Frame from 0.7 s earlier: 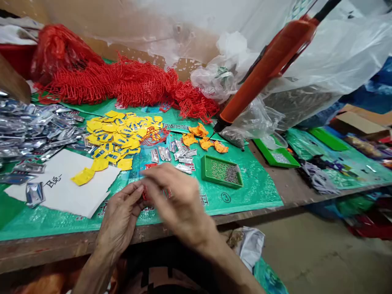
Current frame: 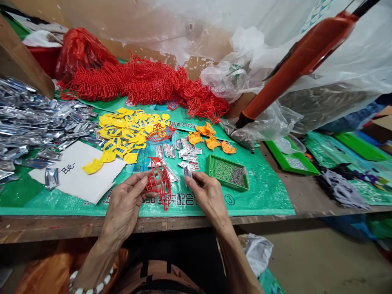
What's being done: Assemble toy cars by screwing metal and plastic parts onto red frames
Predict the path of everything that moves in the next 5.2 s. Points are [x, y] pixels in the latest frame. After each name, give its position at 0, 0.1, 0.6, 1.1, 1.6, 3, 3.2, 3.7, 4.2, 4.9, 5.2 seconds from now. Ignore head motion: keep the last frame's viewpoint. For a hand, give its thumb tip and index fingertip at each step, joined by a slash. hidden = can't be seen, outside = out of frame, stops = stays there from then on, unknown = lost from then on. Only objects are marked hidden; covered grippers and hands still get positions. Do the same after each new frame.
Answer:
red plastic lattice frame: [160, 181] [163, 181] [173, 170] [183, 186] [197, 181] [209, 191] [206, 191] [205, 191] [201, 192] [200, 191] [199, 190]
shiny silver toy part: [188, 172] [187, 172] [173, 181] [177, 190] [191, 192] [198, 197] [195, 198] stops
left hand: [150, 176]/[152, 173] [155, 176]/[158, 172] [172, 184]/[173, 172] [177, 187]/[178, 173] [193, 191]/[193, 178] [202, 202]/[202, 197] [195, 201]/[198, 190] [193, 197]/[199, 191] [192, 199]/[195, 192] [197, 194]/[197, 190] [196, 194]/[194, 196]
right hand: [185, 176]/[185, 183] [186, 178]/[183, 185] [175, 188]/[173, 169] [181, 204]/[179, 178] [188, 206]/[196, 182] [209, 193]/[211, 206] [207, 193]/[208, 201] [209, 191]/[207, 198] [207, 191]/[203, 193] [210, 194]/[203, 196] [208, 194]/[204, 200]

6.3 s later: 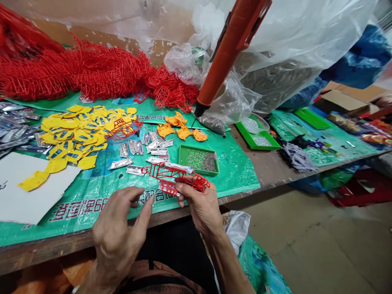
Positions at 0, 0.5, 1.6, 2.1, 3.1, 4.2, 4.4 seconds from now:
red plastic lattice frame: [176, 179] [175, 169] [177, 186] stops
orange electric screwdriver: [227, 49] [227, 49] [258, 45] [243, 80] [239, 84] [234, 82] [236, 80]
left hand: [152, 197]/[145, 186] [165, 197]/[181, 187] [174, 182]/[169, 178] [175, 185]/[168, 181] [175, 182]/[168, 179] [173, 183]/[166, 179] [174, 180]/[167, 178]
right hand: [176, 183]/[177, 183] [181, 176]/[182, 171] [213, 85]/[224, 75] [203, 103]/[211, 104] [200, 107]/[208, 113] [197, 104]/[205, 108] [196, 104]/[206, 107]

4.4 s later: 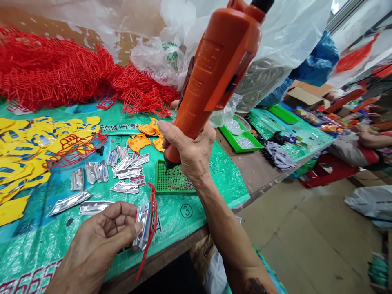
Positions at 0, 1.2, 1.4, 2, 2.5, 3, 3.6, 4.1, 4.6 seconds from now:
red plastic lattice frame: [151, 224] [127, 239] [123, 267] [127, 270] [134, 264] [133, 265] [140, 234] [130, 247] [136, 261]
shiny silver toy part: [143, 225] [128, 230] [116, 247] [118, 253] [124, 243] [125, 244] [128, 235] [132, 231] [133, 240]
left hand: [144, 221]/[137, 215] [134, 229]/[136, 235] [117, 224]/[126, 232] [116, 225]/[121, 245] [119, 217]/[125, 238] [118, 216]/[131, 234] [136, 237]/[137, 220] [138, 230]/[132, 215] [141, 230]/[140, 220]

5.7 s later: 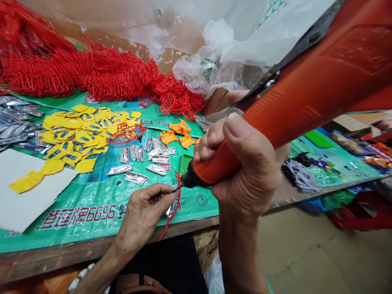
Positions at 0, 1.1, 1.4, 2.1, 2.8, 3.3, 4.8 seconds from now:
red plastic lattice frame: [174, 204] [174, 205] [174, 205] [173, 204] [174, 204] [175, 204] [173, 195]
shiny silver toy part: [171, 201] [172, 202] [173, 202] [170, 199] [172, 200] [173, 200] [166, 193]
orange electric screwdriver: [291, 98] [291, 96] [293, 96] [293, 96] [286, 100] [284, 105] [267, 103]
left hand: [179, 193]/[178, 197] [180, 193]/[180, 199] [181, 194]/[181, 199] [177, 195]/[174, 186] [178, 194]/[173, 183] [179, 193]/[174, 184] [174, 189]/[163, 192]
right hand: [227, 123]/[241, 88] [223, 121]/[239, 89] [219, 122]/[224, 126] [222, 124]/[244, 85] [219, 128]/[232, 96] [208, 137]/[225, 113] [211, 125]/[219, 125]

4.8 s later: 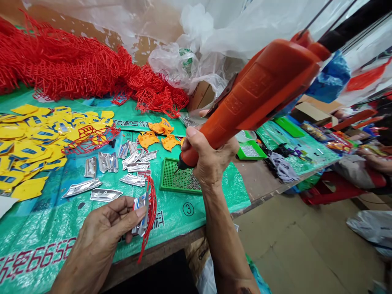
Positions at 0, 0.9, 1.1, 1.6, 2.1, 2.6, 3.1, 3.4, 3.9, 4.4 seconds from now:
red plastic lattice frame: [150, 214] [150, 214] [151, 215] [150, 216] [150, 218] [152, 216] [155, 218] [146, 212] [102, 214] [98, 210]
shiny silver toy part: [141, 214] [142, 214] [142, 214] [145, 214] [148, 213] [150, 212] [155, 213] [139, 210] [83, 217] [85, 217]
orange electric screwdriver: [252, 96] [229, 104] [247, 92] hidden hidden hidden hidden hidden [215, 49] [215, 49]
left hand: [150, 207]/[139, 211] [147, 205]/[140, 211] [149, 208]/[143, 210] [149, 205]/[143, 219] [150, 205]/[149, 213] [153, 208]/[151, 215] [157, 210]/[154, 220] [143, 206]/[141, 214] [81, 212]/[89, 204] [86, 212]/[92, 207]
right hand: [188, 126]/[199, 125] [180, 128]/[196, 132] [189, 121]/[205, 120] unknown

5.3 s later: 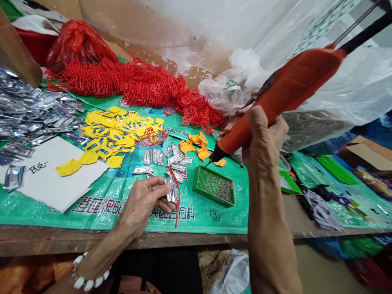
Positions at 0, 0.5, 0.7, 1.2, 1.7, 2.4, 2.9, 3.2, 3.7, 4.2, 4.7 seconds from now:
red plastic lattice frame: [176, 194] [179, 200] [179, 201] [179, 200] [180, 201] [180, 200] [180, 200] [171, 190] [145, 192] [124, 200] [121, 200]
shiny silver toy part: [171, 191] [176, 196] [177, 196] [177, 196] [178, 196] [178, 196] [178, 196] [162, 191] [133, 187] [109, 194] [107, 190]
orange electric screwdriver: [276, 100] [302, 121] [293, 120] [282, 127] [284, 131] [286, 130] [294, 135] [288, 113] [265, 69] stops
left hand: [177, 183]/[171, 188] [181, 188]/[177, 193] [182, 189]/[178, 192] [183, 190]/[178, 192] [183, 190]/[178, 193] [184, 189]/[179, 192] [183, 191]/[177, 194] [163, 183]/[164, 188] [132, 177]/[144, 175] [128, 186]/[128, 182] [122, 189]/[123, 179]
right hand: [252, 108]/[251, 107] [258, 129]/[253, 120] [233, 137]/[233, 123] [236, 139]/[235, 126] [235, 138]/[235, 127] [235, 138]/[235, 130] [243, 140]/[244, 128] [247, 128]/[247, 121] [154, 184]/[157, 172] [122, 157]/[121, 155] [118, 151]/[121, 158]

